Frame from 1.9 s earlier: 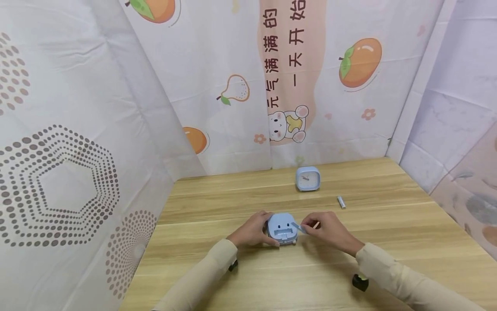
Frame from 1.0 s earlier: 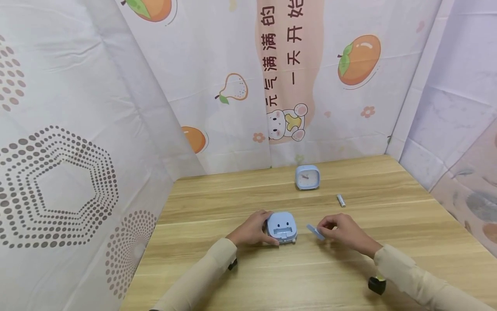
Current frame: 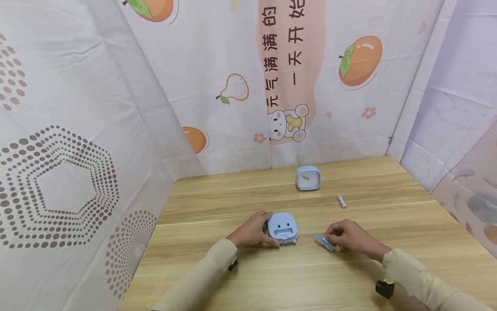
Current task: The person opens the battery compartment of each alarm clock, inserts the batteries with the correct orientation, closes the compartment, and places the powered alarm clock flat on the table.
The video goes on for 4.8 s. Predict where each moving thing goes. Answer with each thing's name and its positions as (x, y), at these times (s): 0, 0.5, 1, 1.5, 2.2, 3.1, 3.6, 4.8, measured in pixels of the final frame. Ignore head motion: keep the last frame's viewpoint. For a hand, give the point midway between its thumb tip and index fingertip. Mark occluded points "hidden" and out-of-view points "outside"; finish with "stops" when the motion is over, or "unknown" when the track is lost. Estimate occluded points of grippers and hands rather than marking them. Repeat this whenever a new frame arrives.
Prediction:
light blue battery cover: (325, 242) (330, 244) (334, 245) stops
right hand: (326, 241) (330, 244) (336, 245) (336, 244) (336, 242) (334, 220) (338, 209) (339, 200)

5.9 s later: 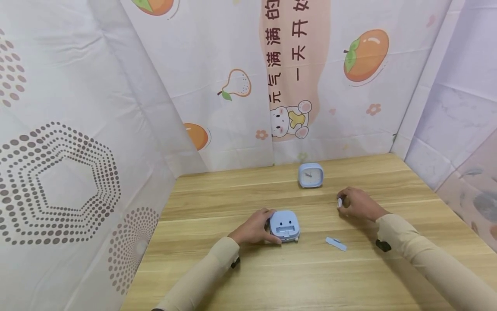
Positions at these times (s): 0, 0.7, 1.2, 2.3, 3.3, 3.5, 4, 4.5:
white AA battery: (339, 202) (344, 203) (344, 201) (348, 200) (341, 203) (339, 205) (332, 209) (325, 216)
right hand: (339, 206) (344, 206) (347, 204) (352, 202) (345, 206) (343, 207) (335, 211) (328, 218)

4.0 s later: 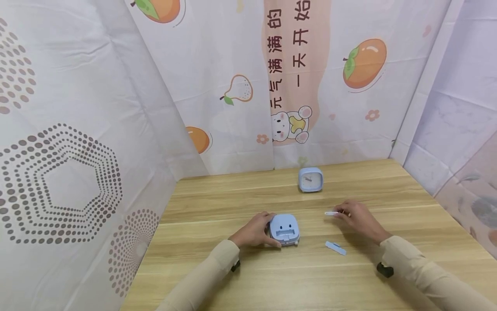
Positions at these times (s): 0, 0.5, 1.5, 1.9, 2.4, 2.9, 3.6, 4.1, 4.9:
white AA battery: (332, 213) (324, 220) (309, 229) (303, 231) (299, 231) (295, 231) (289, 233) (287, 233) (284, 233)
right hand: (334, 216) (327, 222) (311, 232) (305, 233) (300, 233) (297, 234) (291, 235) stops

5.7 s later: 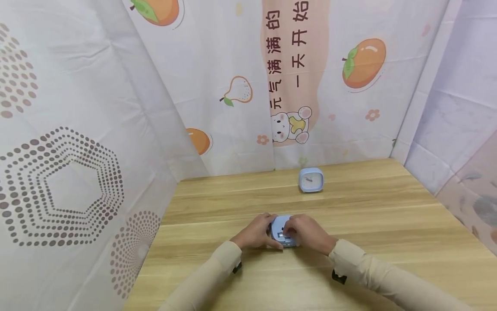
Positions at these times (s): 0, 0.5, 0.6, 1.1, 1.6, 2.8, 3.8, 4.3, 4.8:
right hand: (286, 236) (292, 235) (292, 235) (294, 235) (297, 236) (314, 235) (325, 241) (331, 247) (335, 250)

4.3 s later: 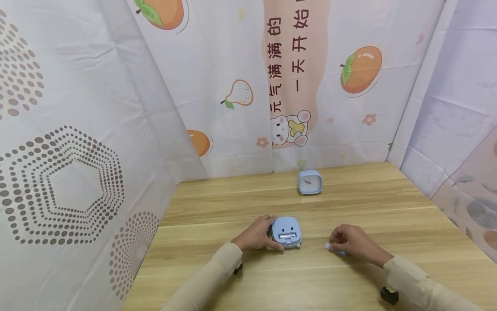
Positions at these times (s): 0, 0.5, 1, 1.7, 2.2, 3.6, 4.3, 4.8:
light blue battery cover: (335, 249) (333, 248) (333, 248) (328, 247) (325, 244) (322, 244) (308, 236) (304, 235)
right hand: (330, 249) (333, 252) (333, 247) (331, 252) (328, 248) (326, 246) (313, 240) (309, 239)

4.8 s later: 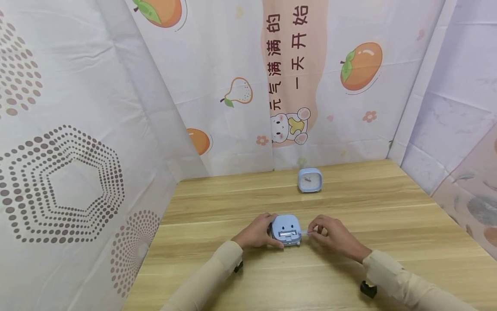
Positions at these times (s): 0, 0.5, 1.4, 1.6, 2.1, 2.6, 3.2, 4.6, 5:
light blue battery cover: (304, 233) (295, 235) (285, 234) stops
right hand: (309, 237) (301, 237) (289, 240) stops

